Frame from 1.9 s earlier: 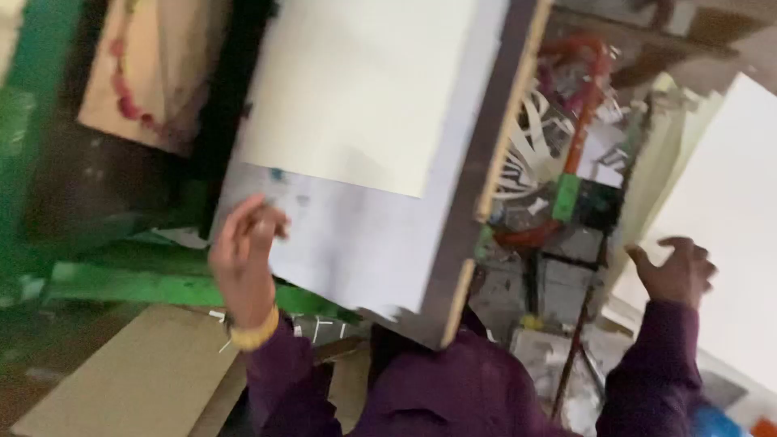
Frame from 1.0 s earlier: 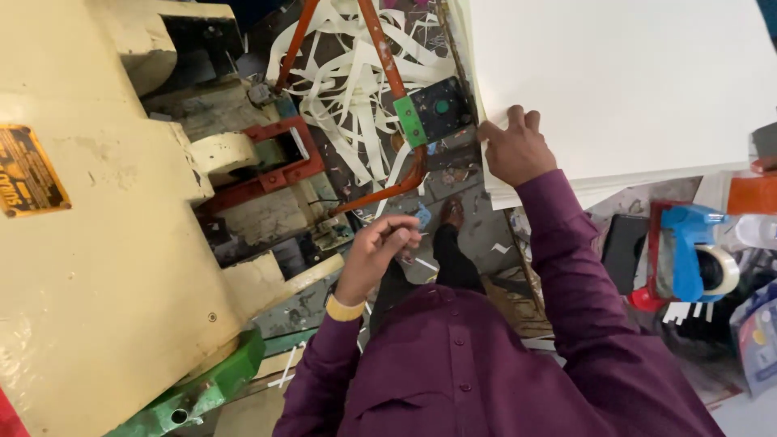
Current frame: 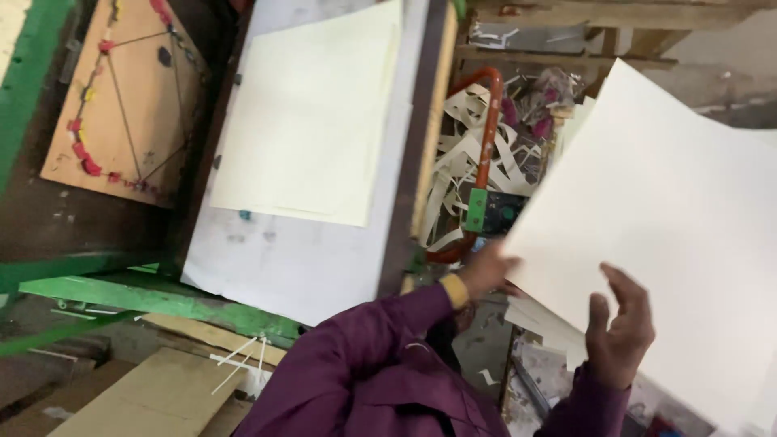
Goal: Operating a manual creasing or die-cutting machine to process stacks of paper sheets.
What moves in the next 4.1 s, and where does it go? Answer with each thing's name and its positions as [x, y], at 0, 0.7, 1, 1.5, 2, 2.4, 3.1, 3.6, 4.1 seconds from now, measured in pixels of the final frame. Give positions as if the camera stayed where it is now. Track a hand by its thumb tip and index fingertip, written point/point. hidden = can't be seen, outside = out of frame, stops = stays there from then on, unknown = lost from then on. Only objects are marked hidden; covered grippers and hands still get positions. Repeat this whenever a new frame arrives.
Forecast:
cream paper sheet: [656, 243] [355, 117] [342, 117] outside stops
cream paper sheet: hidden [616, 213] [616, 213] [616, 213] [616, 213] [616, 213] [616, 213] [732, 236] [582, 218]
left hand: [520, 258]/[527, 247] [258, 185]/[260, 177] [268, 190]/[254, 185] [208, 224]/[204, 212] [413, 322]/[427, 311] [444, 293]/[455, 288] [484, 316]/[494, 314] [540, 280]/[535, 274] [435, 202]/[442, 196]
right hand: [595, 288]/[608, 271] [497, 214]/[512, 197] [504, 222]/[525, 192] [557, 236]/[574, 228] [563, 278]/[587, 249] [562, 278]/[570, 260] [534, 264]/[542, 245] [556, 263]/[558, 246] [410, 255]/[429, 227]

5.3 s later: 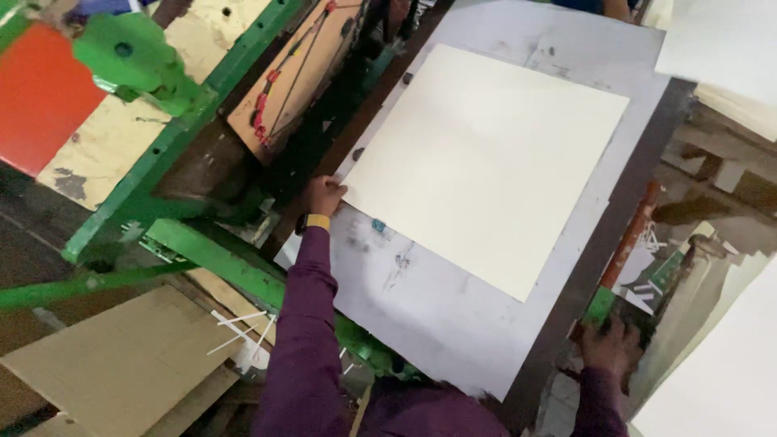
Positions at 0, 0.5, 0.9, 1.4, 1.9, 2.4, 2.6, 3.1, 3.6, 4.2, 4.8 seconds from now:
cream paper sheet: [486, 164] [444, 130] stops
cream paper sheet: [722, 370] [722, 370] [722, 370] [722, 370] [722, 370] [723, 369] [695, 342] [510, 155] [527, 153] [594, 151] [585, 162]
left hand: [346, 187]/[338, 185] [419, 314]/[424, 290] [686, 338]/[761, 334] [596, 346]/[596, 312] [634, 332]/[623, 318] [627, 348]/[621, 336] [595, 258]/[603, 247] [369, 163]/[366, 147] [364, 171]/[356, 163] [495, 212]/[501, 192] [465, 190]/[453, 171]
right hand: [588, 321]/[615, 313] [636, 373]/[672, 365] [639, 360]/[649, 353] [618, 362]/[637, 360] [633, 361]/[640, 344] outside outside [600, 298]/[612, 289] [583, 314]/[605, 299] [643, 216]/[624, 220] [651, 235]/[668, 223]

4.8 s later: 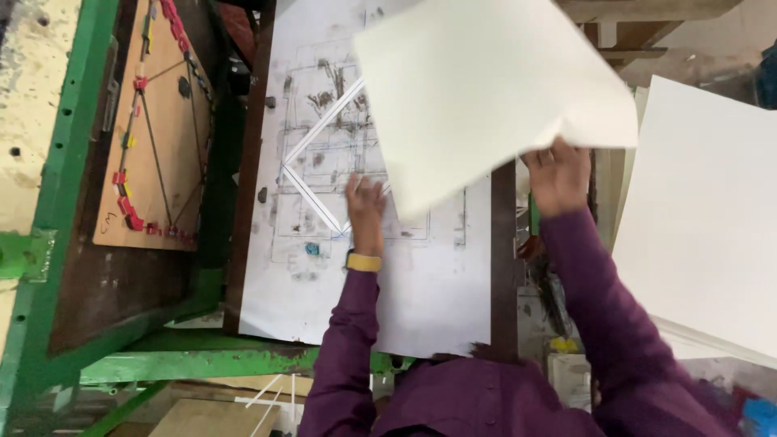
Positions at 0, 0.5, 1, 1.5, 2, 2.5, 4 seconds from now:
cream paper sheet: [486, 91] [465, 159] [470, 160] [469, 144] [438, 157] [393, 164] [296, 143]
left hand: [376, 184]/[359, 171] [361, 188]/[325, 168] [329, 187]/[313, 183] [340, 214]/[302, 208] [406, 265]/[380, 224] [289, 225]/[243, 221] [359, 339]/[367, 343]
right hand: [557, 139]/[568, 119] [575, 182]/[574, 169] [544, 199]/[556, 167] [543, 162]/[550, 127] [535, 170]/[531, 142] [487, 177]/[496, 128] [581, 271]/[607, 245]

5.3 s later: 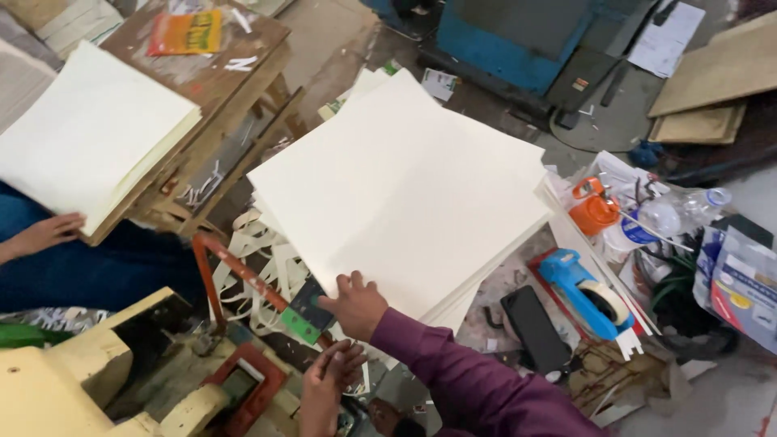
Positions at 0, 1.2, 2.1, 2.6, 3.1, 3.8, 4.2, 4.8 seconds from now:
cream paper sheet: [401, 194] outside outside outside outside outside outside hidden
cream paper sheet: hidden [345, 263] [345, 263] [345, 263] [345, 263] [351, 260] [297, 301] outside
left hand: [336, 345]/[348, 340] outside outside outside outside [331, 394]/[347, 374] [297, 380]/[294, 359] outside
right hand: [342, 313]/[325, 301] outside [320, 317]/[317, 293] [352, 301]/[349, 290] [351, 323]/[336, 314] [339, 350]/[325, 332] [322, 377]/[322, 356] [268, 353]/[259, 328]

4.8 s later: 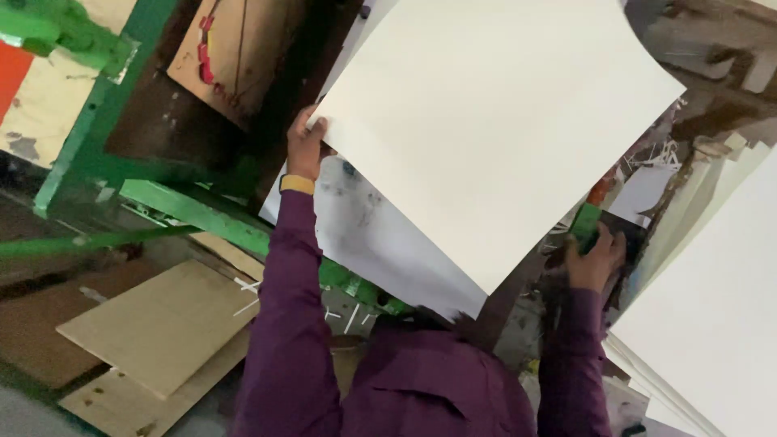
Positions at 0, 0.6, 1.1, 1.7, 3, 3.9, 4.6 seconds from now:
cream paper sheet: [492, 121] [456, 92] [450, 78] stops
cream paper sheet: [716, 310] [716, 310] [716, 310] [716, 310] [710, 282] [514, 205] [431, 72]
left hand: [328, 119]/[328, 107] [325, 132]/[316, 128] [288, 213]/[282, 193] [486, 285]/[495, 283] [597, 287]/[603, 274] [371, 165]/[395, 149] [301, 124]/[292, 109]
right hand: [569, 236]/[598, 225] [577, 237]/[609, 230] [629, 309]/[664, 309] [652, 309]/[651, 302] [613, 331]/[622, 331] [413, 80]/[441, 80] [541, 239]/[560, 232]

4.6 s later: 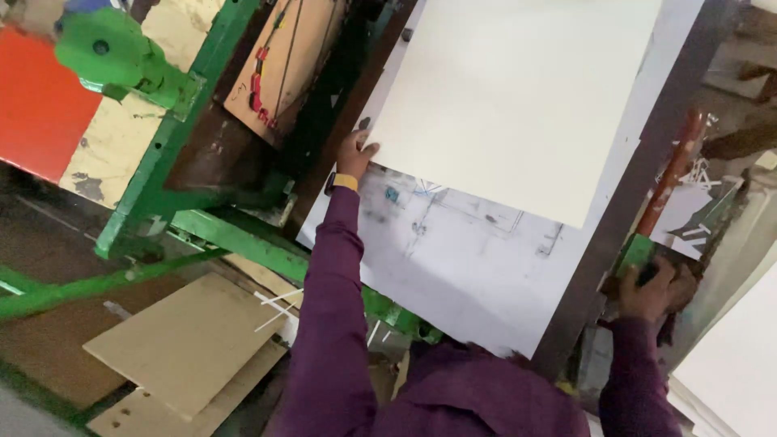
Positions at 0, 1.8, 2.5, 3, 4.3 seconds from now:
cream paper sheet: [516, 97] [541, 124] [541, 124] [541, 124] hidden
cream paper sheet: [734, 364] [734, 364] [734, 364] [734, 364] outside
left hand: [379, 146]/[369, 131] outside [263, 304]/[266, 283] [333, 363]/[330, 356] [621, 326]/[626, 326]
right hand: [630, 269]/[651, 263] [618, 284]/[656, 269] [628, 288]/[657, 270] [669, 329]/[685, 316] [644, 321]/[663, 304]

